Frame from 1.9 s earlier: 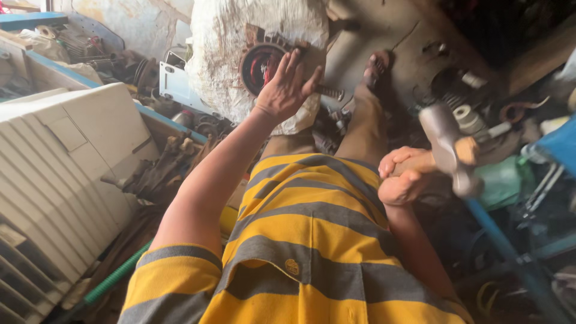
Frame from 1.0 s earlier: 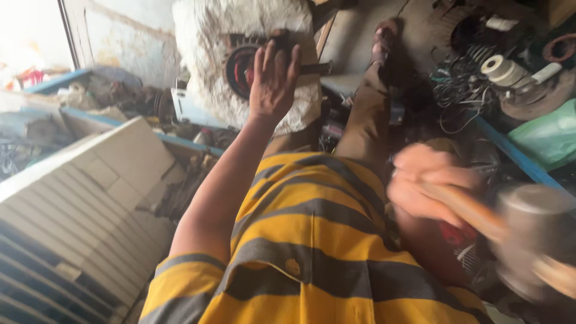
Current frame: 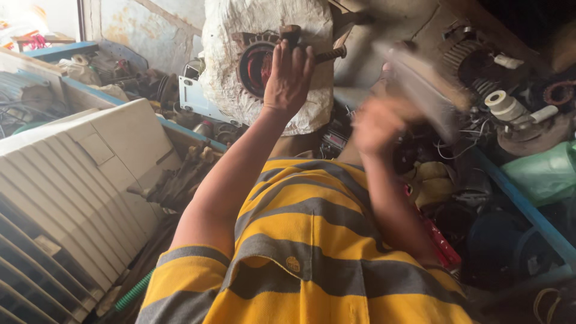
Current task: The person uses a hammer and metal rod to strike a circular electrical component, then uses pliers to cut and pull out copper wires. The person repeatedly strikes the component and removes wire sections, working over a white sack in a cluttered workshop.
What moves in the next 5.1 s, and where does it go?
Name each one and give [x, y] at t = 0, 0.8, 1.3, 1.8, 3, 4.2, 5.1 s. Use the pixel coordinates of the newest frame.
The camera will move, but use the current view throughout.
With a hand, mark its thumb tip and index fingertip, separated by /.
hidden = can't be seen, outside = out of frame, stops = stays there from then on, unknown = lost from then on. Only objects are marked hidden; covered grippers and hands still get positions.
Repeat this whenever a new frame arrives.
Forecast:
ball-peen hammer with wooden handle: [416, 97] [391, 40] [310, 33] [436, 68] outside hidden hidden
metal chisel rod: [326, 56] [297, 51] [338, 65] [383, 81] outside hidden hidden
round finned motor housing: [265, 65] [247, 69] [246, 72] [259, 69] [268, 78] [262, 76] [263, 80]
pliers with red and white handles: hidden hidden hidden hidden outside outside [322, 92]
left hand: [305, 71]/[308, 42] [287, 67]/[286, 40] [298, 93]/[288, 73] [276, 77]/[234, 52] [251, 57]/[245, 77] [215, 65]/[227, 76] [258, 80]/[254, 90]
right hand: [382, 87]/[360, 103] [351, 72]/[361, 74] [314, 58]/[313, 46] [404, 110]/[422, 108] outside outside [337, 113]/[309, 102]

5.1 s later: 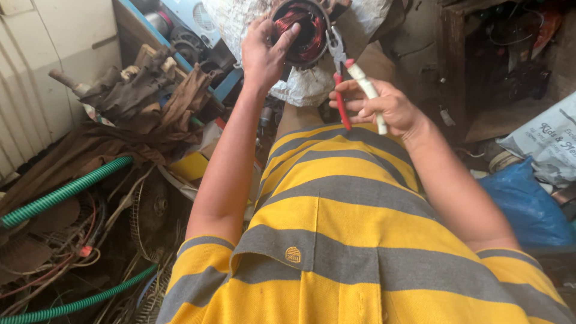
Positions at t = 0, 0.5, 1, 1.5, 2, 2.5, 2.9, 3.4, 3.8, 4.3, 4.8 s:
round finned motor housing: [300, 31] [305, 27] [308, 25] [314, 25] [318, 23] [317, 22] [317, 21] [317, 24] [318, 28] [327, 27] [332, 29]
pliers with red and white handles: [351, 79] [381, 72] [334, 68] [346, 57] [349, 46] [348, 43] [341, 60] [342, 57] [344, 73] [360, 79] [362, 62]
left hand: [297, 29]/[282, 33] [318, 39]/outside [298, 45]/[287, 27] [319, 50]/[312, 36] outside outside outside outside outside outside outside
right hand: [368, 113]/[342, 85] [393, 107]/[368, 80] [370, 94]/[331, 74] [378, 91]/[343, 69] [355, 71]/[358, 56] [355, 66]/[361, 54] [354, 79]/[360, 66] [329, 51]/[351, 26] [342, 82]/[355, 62] [355, 112]/[354, 78] [364, 77]/[368, 58]

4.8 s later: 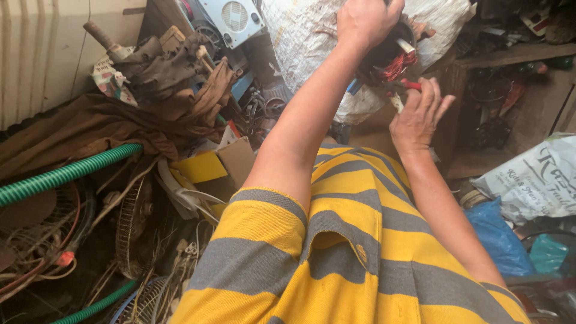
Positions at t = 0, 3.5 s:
pliers with red and white handles: [396, 90] [389, 103]
bundle of copper wire: [396, 66] [389, 77]
left hand: outside/[382, 4] [397, 5]/[365, 18]
right hand: [402, 104]/[413, 86] [406, 119]/[406, 116]

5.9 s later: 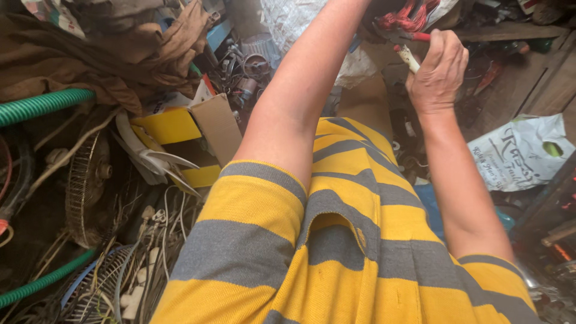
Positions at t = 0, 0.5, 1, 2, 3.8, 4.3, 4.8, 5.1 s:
round finned motor housing: hidden hidden hidden [378, 15] hidden [390, 6] outside outside
pliers with red and white handles: [403, 43] [395, 56] [379, 64] [372, 81] [382, 66] [378, 67] [375, 68] [388, 65]
bundle of copper wire: [402, 19] [405, 19] [378, 35] [359, 59] [390, 27] [374, 55] [379, 27] [396, 7]
right hand: [422, 63]/[430, 39] [393, 76]/[402, 65] [398, 85]/[396, 82] [382, 89]/[382, 72] [390, 89]/[386, 75] [384, 68]/[379, 54] [385, 96]/[369, 78] [385, 98]/[385, 61]

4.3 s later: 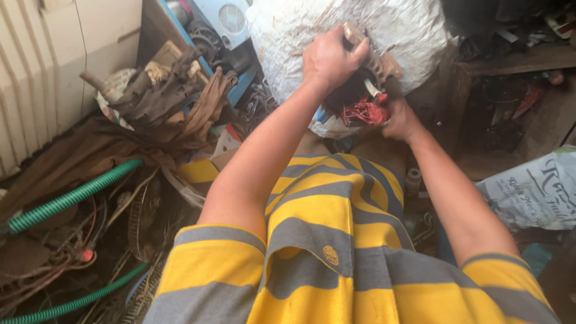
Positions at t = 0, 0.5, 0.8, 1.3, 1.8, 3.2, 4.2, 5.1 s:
round finned motor housing: [363, 83] [354, 75] [355, 70] [346, 62] [344, 73] [348, 84] stops
pliers with red and white handles: [362, 129] [359, 131] [373, 129] [379, 109] [396, 101] [341, 119] [330, 113] [357, 124]
bundle of copper wire: [364, 112] [361, 94] [361, 91] [358, 84] [346, 81] [351, 80] [346, 88] [310, 101]
left hand: [367, 42]/[346, 41] [349, 41]/[338, 29] [347, 103]/[358, 83] [354, 99]/[353, 84] [333, 93]/[326, 101] [327, 58]/[325, 84] [323, 73]/[308, 100] [284, 109]/[271, 133]
right hand: [374, 123]/[368, 112] [371, 151]/[355, 136] [374, 151]/[370, 121] [368, 119]/[372, 103] [374, 103]/[376, 96] [332, 121]/[324, 118] [325, 128]/[334, 126] [369, 149]/[342, 126]

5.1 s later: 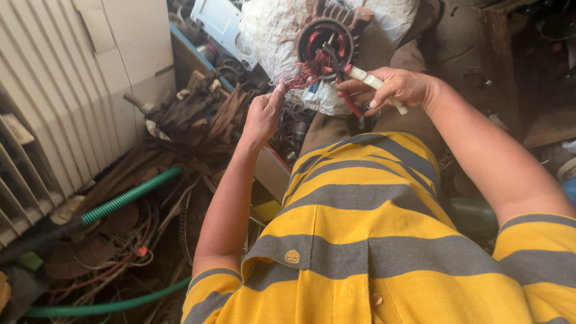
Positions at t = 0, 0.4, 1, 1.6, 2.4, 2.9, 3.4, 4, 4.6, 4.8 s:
pliers with red and white handles: [351, 76] [351, 78] [344, 79] [323, 91] [275, 109] stops
bundle of copper wire: [304, 72] [311, 78] [308, 76] [246, 102] [277, 109] [251, 127] [261, 130] [295, 100] [283, 104] [281, 110]
left hand: [281, 86]/[276, 113] [293, 86]/[289, 109] [289, 84]/[281, 98] [245, 114]/[222, 128] [269, 127]/[236, 131] [245, 145]/[215, 151] [260, 154]/[235, 160] [287, 123]/[277, 128] [264, 127]/[253, 137] [269, 134]/[250, 147]
right hand: [377, 103]/[344, 90] [375, 93]/[370, 86] [363, 88]/[358, 77] [342, 91]/[346, 83] [319, 93]/[326, 91] [380, 51]/[375, 62] [318, 85]/[312, 78] [315, 62]/[326, 51] [319, 67]/[314, 61] [310, 5]/[316, 11]

